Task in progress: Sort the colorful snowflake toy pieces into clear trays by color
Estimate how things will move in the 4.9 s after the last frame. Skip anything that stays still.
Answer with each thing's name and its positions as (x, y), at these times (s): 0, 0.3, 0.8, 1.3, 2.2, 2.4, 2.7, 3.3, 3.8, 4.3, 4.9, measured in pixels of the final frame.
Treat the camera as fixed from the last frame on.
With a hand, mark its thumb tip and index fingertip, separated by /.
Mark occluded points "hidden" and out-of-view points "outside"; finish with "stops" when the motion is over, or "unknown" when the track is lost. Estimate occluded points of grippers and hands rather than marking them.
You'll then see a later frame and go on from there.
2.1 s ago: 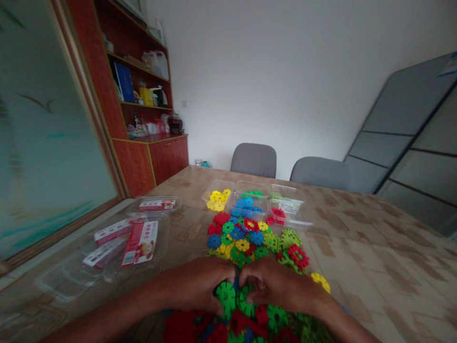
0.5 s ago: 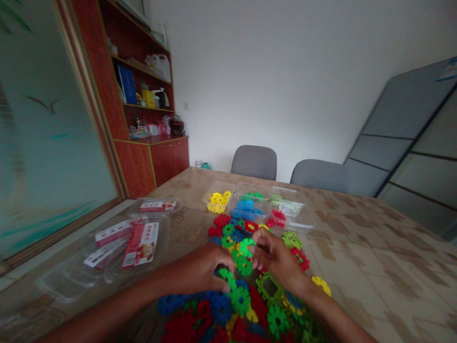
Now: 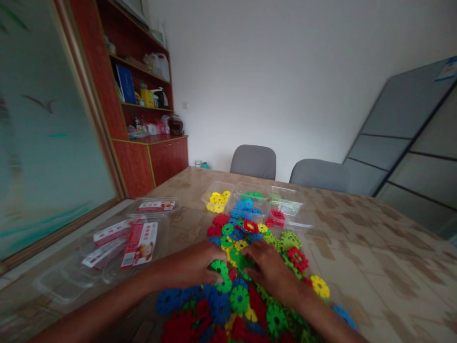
green snowflake pieces: (219, 270) (232, 281) (237, 294) (240, 300) (238, 290) (236, 265) (235, 256) (238, 263) (256, 205) (250, 195) hidden
green snowflake pieces: (246, 261) (249, 265) (247, 266) (265, 248) (260, 248) (258, 249) (247, 259) (246, 263) (260, 206) (254, 195) hidden
left hand: (223, 283)/(223, 277) (237, 299)/(239, 287) (232, 317)/(243, 292) (233, 316)/(242, 299) (235, 302)/(241, 291) (233, 275)/(233, 271) (237, 269)/(231, 265) (238, 274)/(233, 265) (232, 245)/(232, 236) (224, 236)/(226, 232) (216, 238)/(223, 231)
right hand: (247, 271)/(242, 262) (247, 277)/(241, 260) (248, 279)/(241, 263) (266, 244)/(269, 251) (261, 255)/(255, 246) (254, 255)/(256, 251) (244, 267)/(247, 261) (243, 273)/(243, 266) (252, 209)/(255, 207) (254, 183)/(254, 181) (306, 232)/(303, 232)

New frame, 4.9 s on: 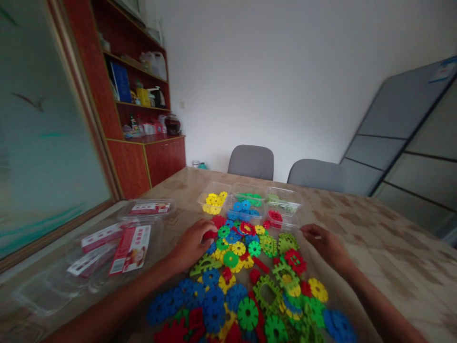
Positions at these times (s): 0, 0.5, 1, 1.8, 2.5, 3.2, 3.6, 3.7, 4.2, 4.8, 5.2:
pile of mixed colorful toy pieces: (248, 286) (248, 285) (240, 283) (246, 301) (242, 293) (252, 298) (247, 299) (247, 299) (246, 301) (247, 311) (247, 311)
red gear-shaped pieces: hidden hidden hidden hidden hidden hidden hidden hidden outside (299, 331) (284, 336)
left hand: (212, 241)/(219, 234) (221, 243)/(226, 235) (226, 247)/(229, 227) unknown
right hand: (304, 234)/(301, 234) (278, 246)/(274, 245) (248, 248)/(245, 233) (324, 300)/(305, 271) (282, 287)/(272, 264) (276, 267)/(268, 248) (266, 280)/(258, 263) (267, 277)/(263, 266) (267, 280)/(257, 259) (299, 319)/(287, 318) (298, 332)/(283, 328)

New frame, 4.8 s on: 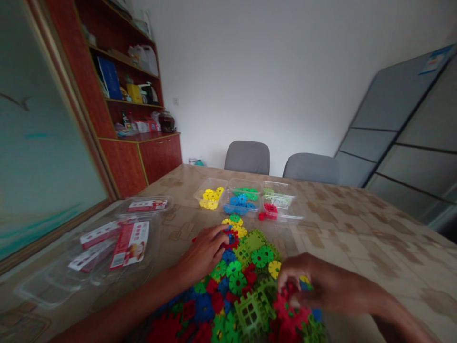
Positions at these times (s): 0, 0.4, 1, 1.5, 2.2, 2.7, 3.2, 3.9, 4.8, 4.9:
red gear-shaped pieces: (291, 310) (278, 315) (276, 321) (278, 327) (276, 325) (268, 283) (262, 272) (294, 210) (276, 212) (276, 212)
red open-center gear piece: (232, 238) (232, 242) (231, 235) (232, 237) (233, 239) (246, 252) (246, 275) (282, 209) (272, 210) hidden
left hand: (221, 248)/(227, 249) (224, 254)/(224, 253) (225, 246)/(225, 247) (227, 248)/(226, 250) (227, 249)/(227, 251) (241, 261)/(238, 260) (247, 267)/(247, 277) (238, 258)/(242, 258) (219, 227)/(220, 224) (219, 226)/(219, 224)
right hand: (290, 298)/(279, 298) (289, 310)/(276, 307) outside/(272, 307) outside/(267, 313) outside/(270, 320) (258, 301)/(262, 282) (253, 290)/(257, 264) (284, 214)/(289, 213) (283, 200)/(276, 199) (272, 211)/(264, 210)

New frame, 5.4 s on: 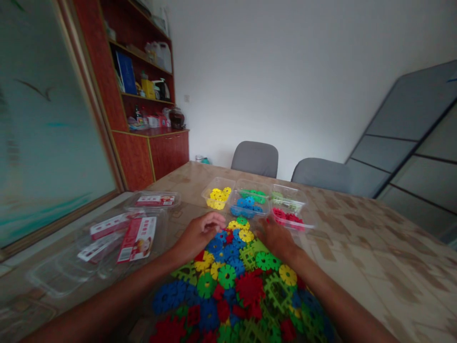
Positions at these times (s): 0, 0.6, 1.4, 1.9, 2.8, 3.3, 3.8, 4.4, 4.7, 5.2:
small red toy piece: (267, 227) (263, 232) (266, 239) stops
blue snowflake pieces: (220, 248) (220, 248) (222, 249) (225, 248) (228, 250) (229, 259) (225, 238) (215, 213) (214, 214) (223, 232)
blue snowflake piece: hidden hidden hidden hidden hidden hidden hidden (224, 241) (224, 241) (241, 244)
left hand: (222, 229)/(225, 225) (220, 236)/(224, 228) (223, 256)/(231, 244) (223, 253)/(230, 248) (227, 250)/(229, 252) (230, 266)/(233, 259) (222, 240)/(225, 238) (213, 214)/(214, 212) (212, 214)/(213, 213) (221, 233)/(221, 232)
right hand: (257, 232)/(259, 225) (258, 232)/(259, 229) (236, 279)/(230, 264) (244, 258)/(243, 261) (246, 264)/(244, 262) (242, 263)/(243, 263) (239, 269)/(228, 252) (233, 255)/(223, 245) (223, 250)/(221, 241) (236, 248)/(238, 251)

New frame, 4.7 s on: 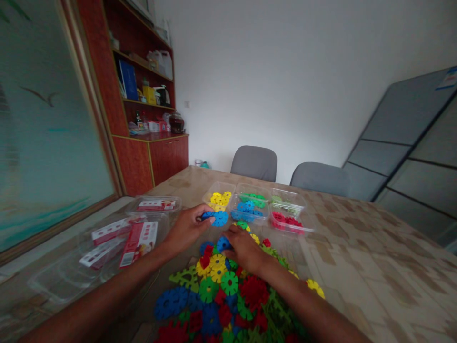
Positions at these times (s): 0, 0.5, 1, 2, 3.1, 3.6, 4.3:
blue snowflake pieces: (216, 218) (224, 236) (231, 253) (230, 254) (234, 257) (254, 221) (251, 209)
blue snowflake piece: (225, 245) (242, 248) (239, 254) (237, 255) (237, 256) (256, 221) (253, 210)
left hand: (213, 218)/(214, 217) (222, 237)/(222, 236) (230, 258)/(232, 255) (228, 264)/(234, 250) (226, 255)/(238, 226) (227, 256)/(238, 235) (221, 246)/(230, 240)
right hand: (224, 254)/(221, 245) (237, 252)/(239, 254) (237, 260)/(237, 248) (235, 263)/(235, 261) (236, 263)/(235, 257) (254, 225)/(257, 225) (273, 222)/(268, 224)

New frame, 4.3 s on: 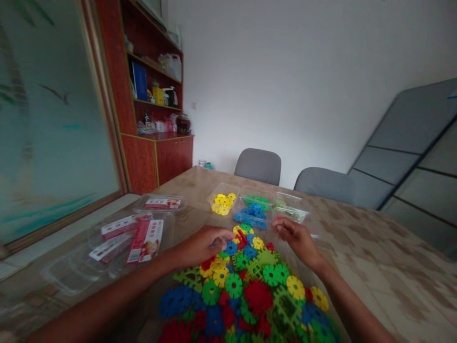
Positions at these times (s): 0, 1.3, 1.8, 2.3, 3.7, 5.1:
yellow snowflake pieces: (220, 270) (221, 255) (218, 266) (221, 264) (200, 290) (226, 260)
yellow snowflake piece: (296, 288) (296, 288) (294, 291) (291, 288) (291, 275) (327, 303)
left hand: (225, 247)/(234, 241) (222, 254)/(219, 258) (213, 277)/(224, 265) (216, 277)/(226, 264) (201, 308)/(206, 301) (221, 267)/(222, 258)
right hand: (278, 226)/(272, 227) (284, 272)/(281, 273) (298, 290)/(290, 278) (297, 298)/(290, 280) (287, 270)/(292, 274) (324, 298)/(326, 304)

